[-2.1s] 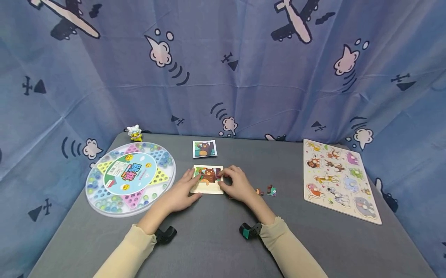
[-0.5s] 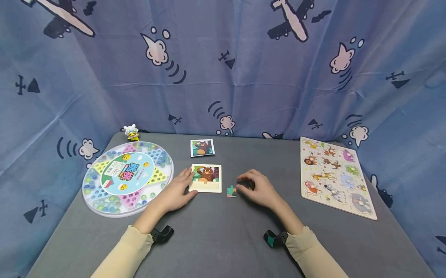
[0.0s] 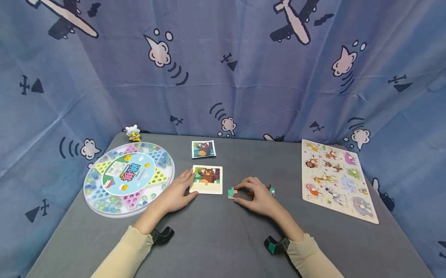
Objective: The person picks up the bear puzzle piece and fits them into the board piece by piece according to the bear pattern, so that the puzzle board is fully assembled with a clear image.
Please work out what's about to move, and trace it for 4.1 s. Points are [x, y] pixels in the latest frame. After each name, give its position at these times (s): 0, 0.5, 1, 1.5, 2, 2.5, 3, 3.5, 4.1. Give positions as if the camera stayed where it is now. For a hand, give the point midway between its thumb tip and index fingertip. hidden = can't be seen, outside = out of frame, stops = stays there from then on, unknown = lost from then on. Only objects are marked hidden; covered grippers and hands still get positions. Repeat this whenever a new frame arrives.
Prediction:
green leaf puzzle piece: [232, 193] [232, 193] [232, 193] [232, 193] [233, 192] [234, 187] [229, 181] [207, 181] [198, 183]
right hand: [242, 194] [242, 194] [242, 195] [242, 194] [242, 193] [244, 188] [238, 182] [217, 182] [209, 184]

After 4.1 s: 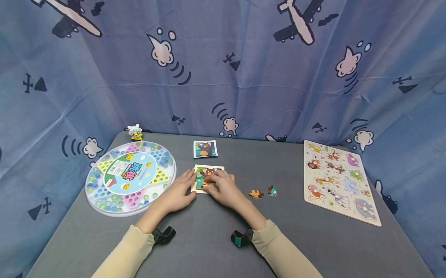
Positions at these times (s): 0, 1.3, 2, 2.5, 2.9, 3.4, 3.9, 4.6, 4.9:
left hand: [204, 182] [207, 192] [207, 193] [207, 193] [207, 190] [207, 185] stops
right hand: [211, 184] [209, 185] [209, 185] [209, 186] [209, 186] [211, 184] [235, 174] [267, 183] [267, 186]

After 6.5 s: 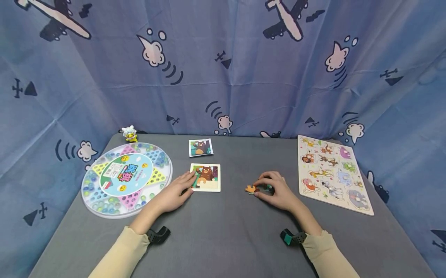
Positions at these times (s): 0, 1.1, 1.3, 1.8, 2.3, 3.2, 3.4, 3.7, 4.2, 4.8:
orange and brown bear belly puzzle piece: [252, 189] [253, 182] [251, 181] [229, 176] [210, 178] [205, 181] stops
right hand: [261, 190] [263, 183] [261, 182] [238, 178] [219, 179] [215, 183] stops

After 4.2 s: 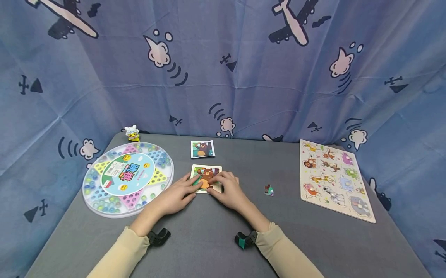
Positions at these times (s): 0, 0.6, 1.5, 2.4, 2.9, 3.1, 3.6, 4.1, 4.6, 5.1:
teal and brown corner puzzle piece: [269, 190] [269, 190] [269, 190] [269, 190] [269, 190] [269, 190] [269, 189] [269, 190] [270, 187] [268, 179]
right hand: [215, 187] [214, 187] [217, 184] [270, 177] [280, 184] [278, 188] [277, 192] [277, 191] [278, 188] [276, 180]

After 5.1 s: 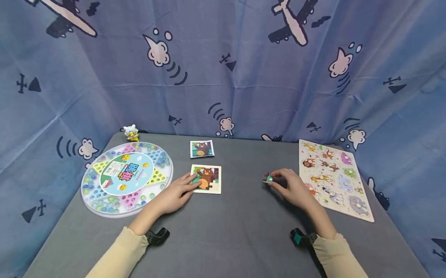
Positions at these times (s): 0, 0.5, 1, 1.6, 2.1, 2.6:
teal and brown corner puzzle piece: [268, 178] [241, 178] [216, 184] stops
right hand: [276, 180] [249, 179] [225, 184] stops

